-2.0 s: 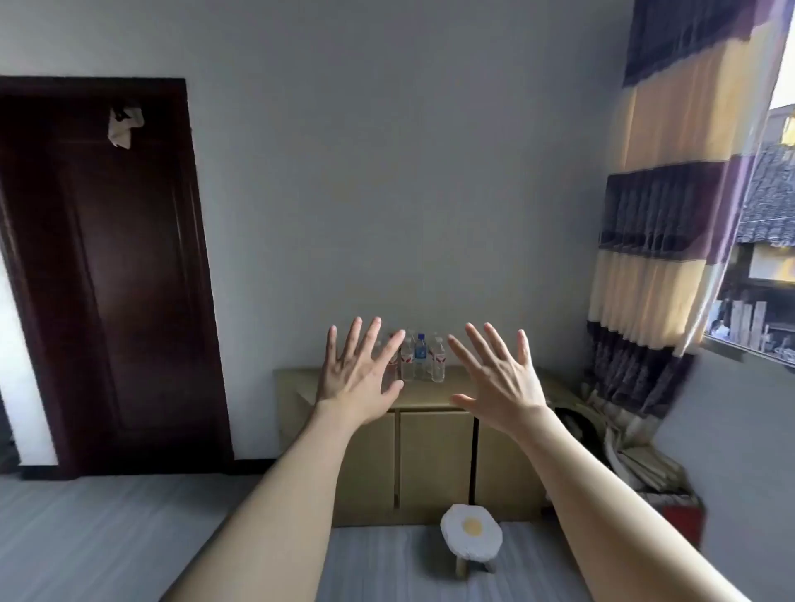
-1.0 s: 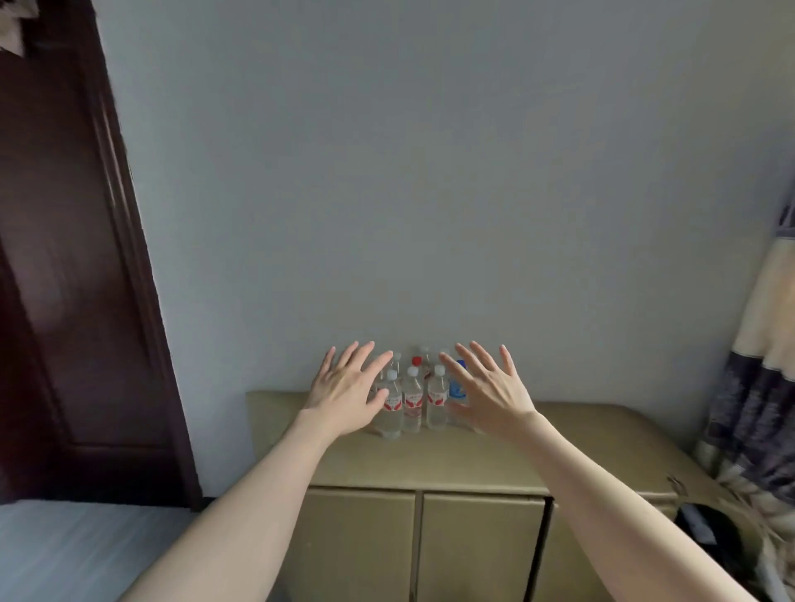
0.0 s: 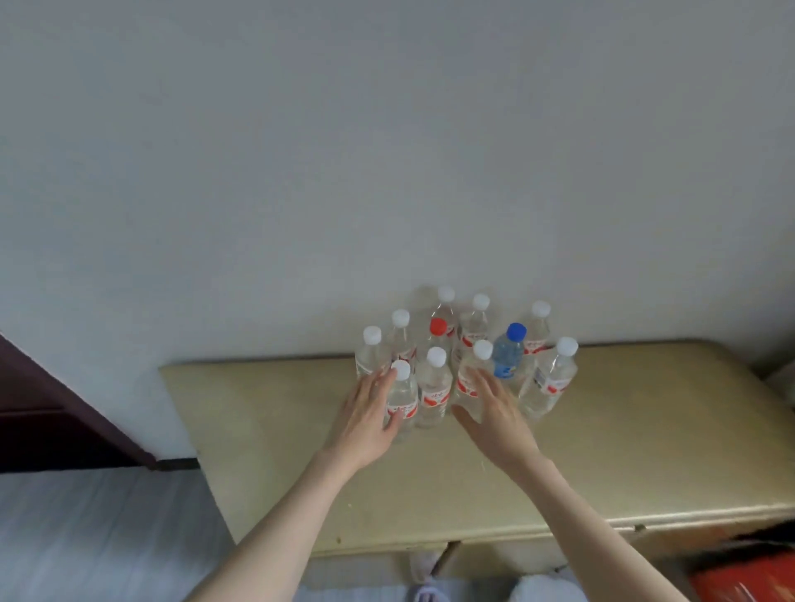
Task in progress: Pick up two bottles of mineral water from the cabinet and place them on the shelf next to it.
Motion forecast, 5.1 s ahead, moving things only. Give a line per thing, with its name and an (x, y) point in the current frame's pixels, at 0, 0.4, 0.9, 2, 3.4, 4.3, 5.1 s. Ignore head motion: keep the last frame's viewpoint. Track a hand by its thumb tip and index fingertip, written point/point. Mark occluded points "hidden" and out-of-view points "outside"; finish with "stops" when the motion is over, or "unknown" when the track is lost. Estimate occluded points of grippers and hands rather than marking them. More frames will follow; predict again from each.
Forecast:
clear water bottle with white cap and red label: (401, 400) (404, 397) (400, 402) outside hidden hidden hidden
clear water bottle with white cap and red label: (434, 389) (432, 388) (433, 393) outside hidden hidden hidden
left hand: (401, 405)/(393, 361) (417, 367)/(401, 356) (408, 365)/(401, 363) outside unknown
right hand: (451, 406)/(465, 363) (428, 367)/(438, 352) (435, 370)/(437, 359) unknown

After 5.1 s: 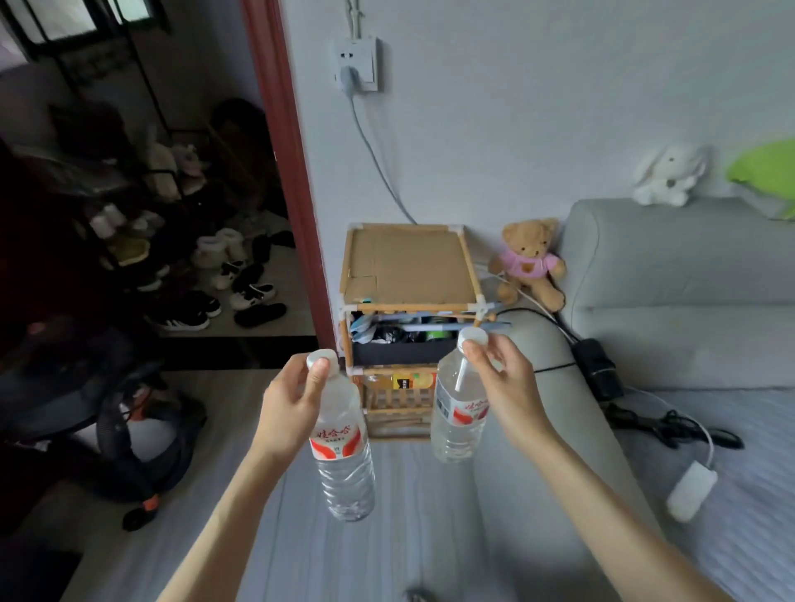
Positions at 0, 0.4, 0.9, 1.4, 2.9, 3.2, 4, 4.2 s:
clear water bottle with white cap and red label: (338, 441) (365, 258) (369, 186) (389, 168) (392, 175) (393, 171) (387, 187) (387, 181)
clear water bottle with white cap and red label: (461, 400) (437, 267) (412, 201) (411, 179) (413, 187) (412, 186) (412, 201) (411, 195)
left hand: (325, 358)/(333, 365) (354, 215)/(357, 236) (371, 169)/(370, 174) (390, 158)/(384, 162) (394, 170)/(387, 161) (396, 168)/(388, 162) (388, 224)/(381, 211) (389, 219)/(383, 203)
right hand: (465, 342)/(462, 342) (441, 216)/(441, 220) (417, 169)/(417, 177) (410, 159)/(415, 163) (412, 177)/(412, 164) (406, 175)/(416, 169) (400, 222)/(412, 210) (398, 219)/(412, 202)

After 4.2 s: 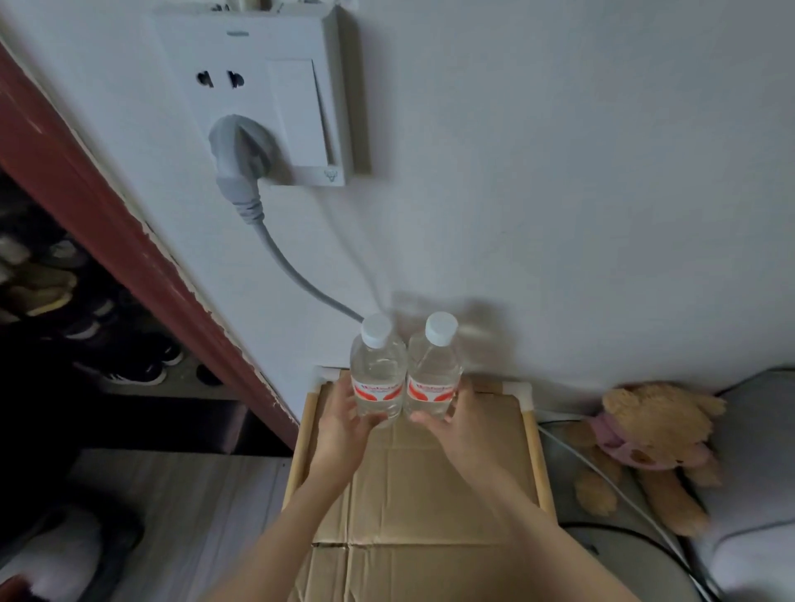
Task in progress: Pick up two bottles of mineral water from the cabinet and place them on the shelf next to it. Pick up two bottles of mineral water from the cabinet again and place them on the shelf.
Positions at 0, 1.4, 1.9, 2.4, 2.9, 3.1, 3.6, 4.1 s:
clear water bottle with white cap and red label: (378, 374) (379, 517) hidden hidden hidden hidden hidden hidden
clear water bottle with white cap and red label: (434, 372) (452, 513) hidden hidden hidden hidden hidden hidden
left hand: (383, 415)/(372, 379) outside unknown
right hand: (403, 414)/(435, 368) outside unknown

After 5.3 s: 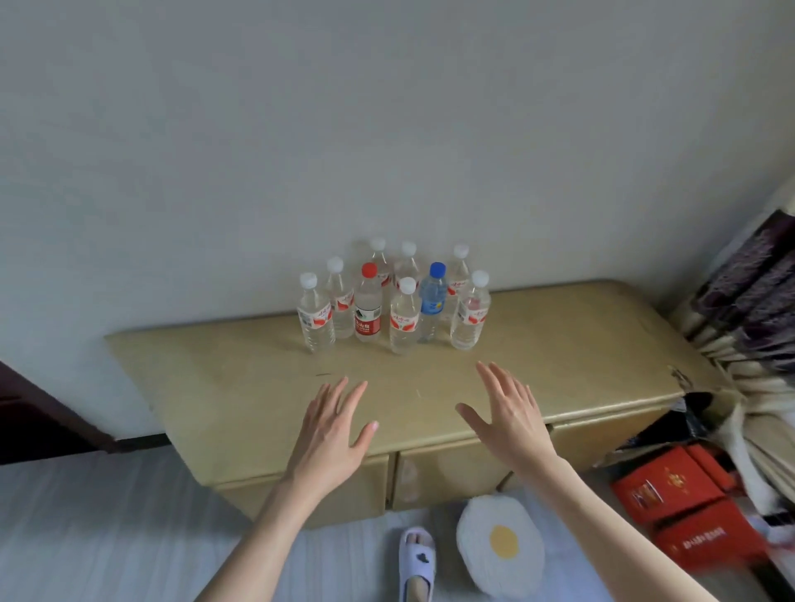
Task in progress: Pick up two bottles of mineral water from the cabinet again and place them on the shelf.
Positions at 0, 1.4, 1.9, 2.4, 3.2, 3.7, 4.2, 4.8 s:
clear water bottle with white cap and red label: (405, 317) (415, 328) (508, 401) outside hidden hidden hidden hidden
clear water bottle with white cap and red label: (471, 312) (477, 329) (584, 471) outside hidden hidden hidden hidden
left hand: (375, 421)/(362, 379) (420, 296)/(421, 291) (559, 347)/(555, 354) outside unknown
right hand: (456, 403)/(479, 362) (491, 307)/(501, 306) (653, 443)/(652, 446) unknown

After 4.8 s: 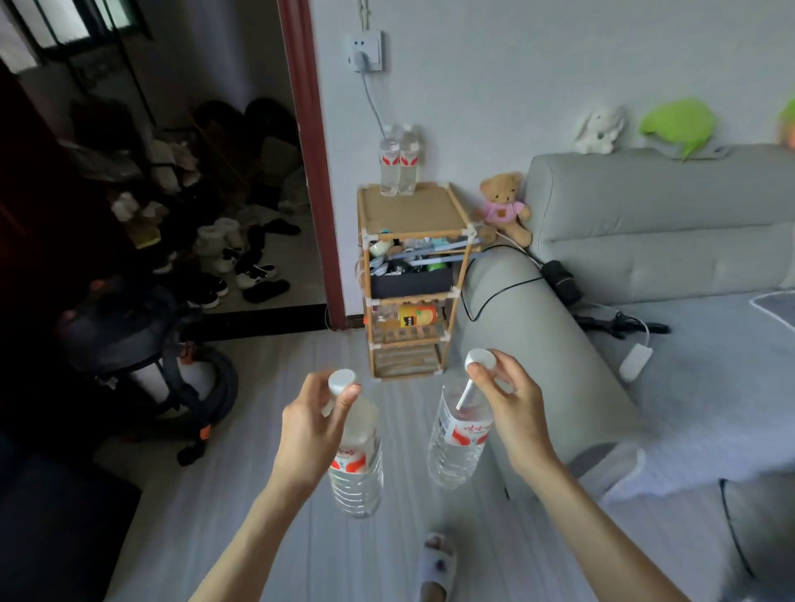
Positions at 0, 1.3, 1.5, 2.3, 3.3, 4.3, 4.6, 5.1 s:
clear water bottle with white cap and red label: (354, 448) (400, 149) (403, 146) (405, 133) (403, 140) stops
clear water bottle with white cap and red label: (462, 423) (446, 151) (443, 144) (434, 140) (432, 141) (428, 139) (427, 139) (428, 146)
left hand: (357, 383)/(345, 377) (399, 138)/(391, 138) (398, 136)/(392, 135) (401, 134)/(404, 126) (401, 138)/(402, 128) (395, 133)/(388, 131) (397, 132)/(391, 128) (399, 153)/(384, 139)
right hand: (469, 364)/(471, 356) (446, 135)/(447, 136) (440, 134)/(440, 132) (434, 134)/(429, 125) (433, 130)/(429, 127) (426, 133)/(429, 128) (425, 132)/(427, 127) (423, 153)/(431, 145)

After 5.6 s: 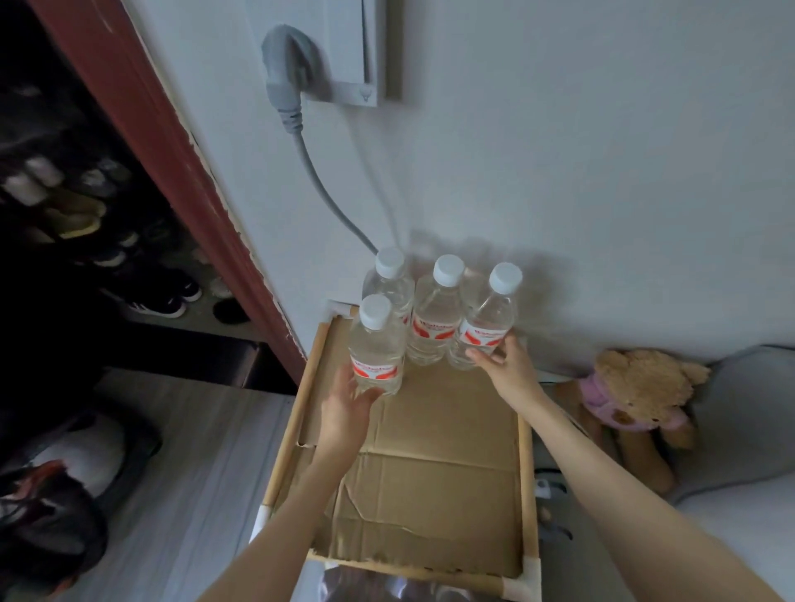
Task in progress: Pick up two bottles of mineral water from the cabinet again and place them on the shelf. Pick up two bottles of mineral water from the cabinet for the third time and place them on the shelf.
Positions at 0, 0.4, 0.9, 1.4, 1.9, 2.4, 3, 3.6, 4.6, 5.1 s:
left hand: (381, 386)/(368, 351) (382, 384)/(364, 348) (388, 397)/(356, 350) (312, 578)/(275, 518) outside unknown
right hand: (463, 350)/(477, 329) (460, 349)/(477, 324) (440, 384)/(479, 343) (397, 513)/(399, 443) outside unknown

